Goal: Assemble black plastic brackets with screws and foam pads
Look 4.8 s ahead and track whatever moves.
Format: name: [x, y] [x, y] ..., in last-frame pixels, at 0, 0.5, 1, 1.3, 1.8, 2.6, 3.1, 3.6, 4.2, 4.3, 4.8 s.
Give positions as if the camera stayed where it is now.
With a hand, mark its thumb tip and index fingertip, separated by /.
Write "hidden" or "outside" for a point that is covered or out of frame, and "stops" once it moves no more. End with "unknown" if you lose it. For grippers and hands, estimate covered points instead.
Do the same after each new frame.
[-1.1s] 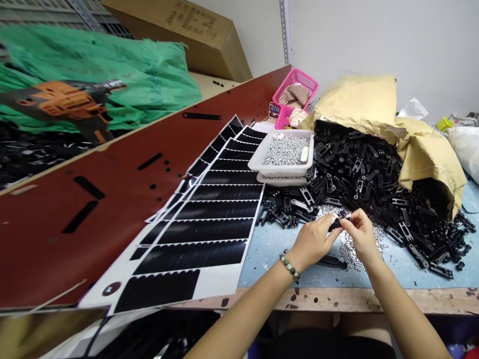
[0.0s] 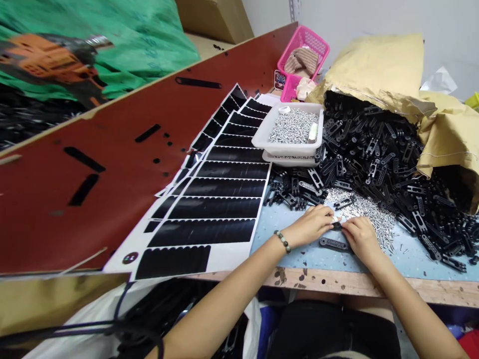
black plastic bracket: [336, 226] [336, 224] [336, 224] [335, 227] [335, 221] [334, 225] [340, 238] [335, 238] stops
black plastic bracket: hidden hidden hidden hidden hidden hidden hidden [349, 195] [353, 214] [355, 214] [373, 209]
left hand: [334, 225]/[339, 226] [333, 221]/[337, 224] [331, 221]/[336, 223] [332, 225]/[335, 227] [334, 218]/[337, 221] [333, 224]/[338, 224] [340, 235]/[344, 236] [352, 198]/[352, 187] [358, 221]/[358, 210] [358, 217]/[356, 212] [377, 215]/[374, 208]

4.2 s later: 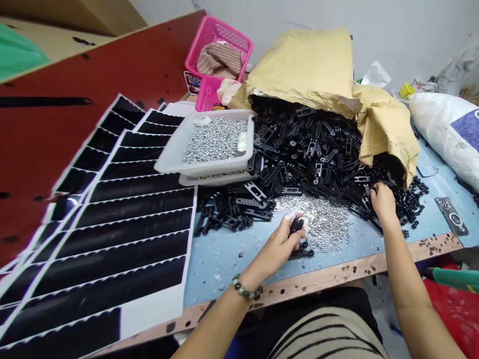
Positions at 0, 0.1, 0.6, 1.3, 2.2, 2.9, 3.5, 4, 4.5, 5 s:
black plastic bracket: [296, 225] [298, 225] [314, 216] [288, 219] [291, 231] [275, 225] [290, 240] [288, 241] [287, 251] [287, 251]
left hand: [305, 230]/[306, 219] [304, 227]/[304, 221] [322, 220]/[320, 213] [291, 222]/[287, 225] [290, 231]/[294, 231] [268, 229]/[280, 223] [285, 239]/[294, 238] [286, 235]/[294, 235] [294, 228]/[299, 223] [324, 208]/[329, 194]
right hand: [367, 188]/[367, 191] [372, 183]/[374, 188] [326, 217]/[326, 212] [304, 223]/[304, 222] [301, 233]/[297, 231] [294, 241]/[295, 237] [300, 242]/[295, 242] [299, 243]/[296, 243] [326, 198]/[326, 189] [328, 205]/[321, 201]

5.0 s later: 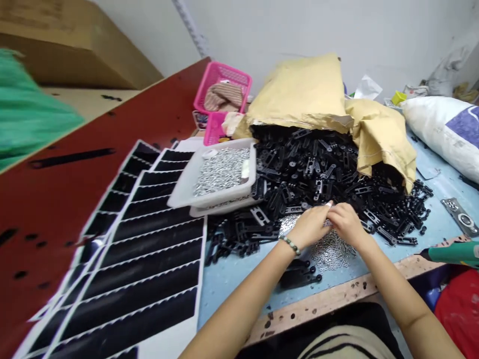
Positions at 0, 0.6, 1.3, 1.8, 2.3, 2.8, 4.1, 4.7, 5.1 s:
black plastic bracket: [328, 221] [320, 216] [303, 221] [297, 232] [297, 242] [295, 250] hidden [295, 263] [295, 263]
black plastic bracket: hidden hidden hidden hidden hidden hidden [317, 220] [307, 217] [310, 217]
left hand: [329, 223]/[333, 208] [328, 219]/[324, 217] [318, 227]/[308, 224] [301, 236]/[305, 232] [302, 241]/[300, 245] [299, 249]/[300, 249] [316, 232]/[310, 207] [312, 218]/[315, 214] [317, 218]/[317, 221]
right hand: [333, 219]/[325, 216] [369, 186]/[371, 188] [318, 228]/[312, 215] [316, 225]/[317, 219] [310, 231]/[307, 229] [308, 248]/[308, 239] [325, 223]/[322, 217] [362, 182]/[361, 181] [364, 179]/[362, 183]

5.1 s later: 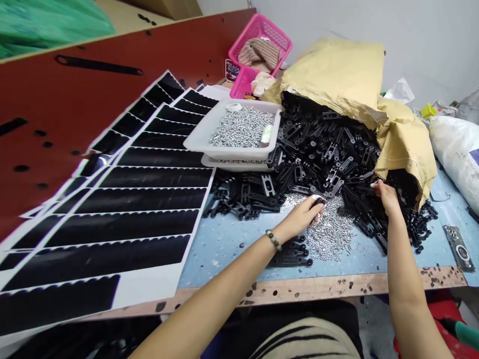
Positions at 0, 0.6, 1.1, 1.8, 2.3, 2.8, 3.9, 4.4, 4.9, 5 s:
black plastic bracket: [317, 202] [317, 202] [303, 213] [281, 213] [299, 231] [299, 231] [296, 236] hidden hidden hidden
left hand: [324, 206]/[322, 209] [324, 206]/[325, 207] [313, 218]/[315, 210] [289, 214]/[292, 211] [300, 230]/[302, 236] [297, 230]/[301, 232] [291, 234]/[297, 235] [324, 228]/[328, 224] [336, 213]/[338, 215] [324, 212]/[326, 211]
right hand: [376, 182]/[372, 185] [357, 191]/[357, 186] [320, 209]/[323, 204] [304, 229]/[305, 232] [310, 234]/[306, 232] [308, 236]/[305, 234] [307, 227]/[311, 218] [358, 217]/[355, 218] [349, 224]/[346, 224] [343, 225]/[340, 223]

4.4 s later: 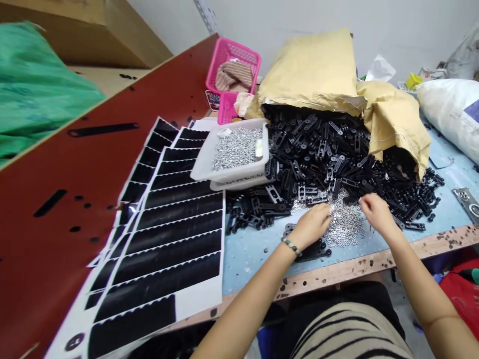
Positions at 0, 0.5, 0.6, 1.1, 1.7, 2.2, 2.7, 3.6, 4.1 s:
left hand: [331, 216]/[335, 212] [339, 201]/[341, 202] [327, 202]/[329, 201] [306, 235]/[307, 237] [307, 236]/[311, 233] [342, 204]/[343, 207] [299, 236]/[300, 237] [309, 254]/[310, 242] [310, 249]/[306, 228]
right hand: [360, 199]/[358, 201] [355, 207]/[351, 208] [349, 209]/[346, 209] [309, 229]/[308, 233] [353, 211]/[348, 209] [355, 209]/[352, 207] [314, 241]/[311, 245] [345, 213]/[343, 214] [321, 254]/[321, 261]

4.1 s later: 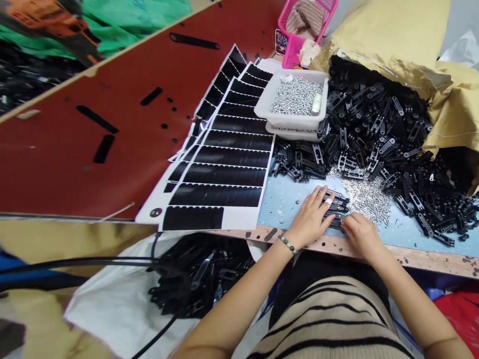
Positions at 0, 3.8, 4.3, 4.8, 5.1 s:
left hand: [333, 216]/[336, 196] [343, 227]/[344, 228] [342, 227]/[347, 226] [338, 230]/[340, 208] [333, 226]/[332, 188]

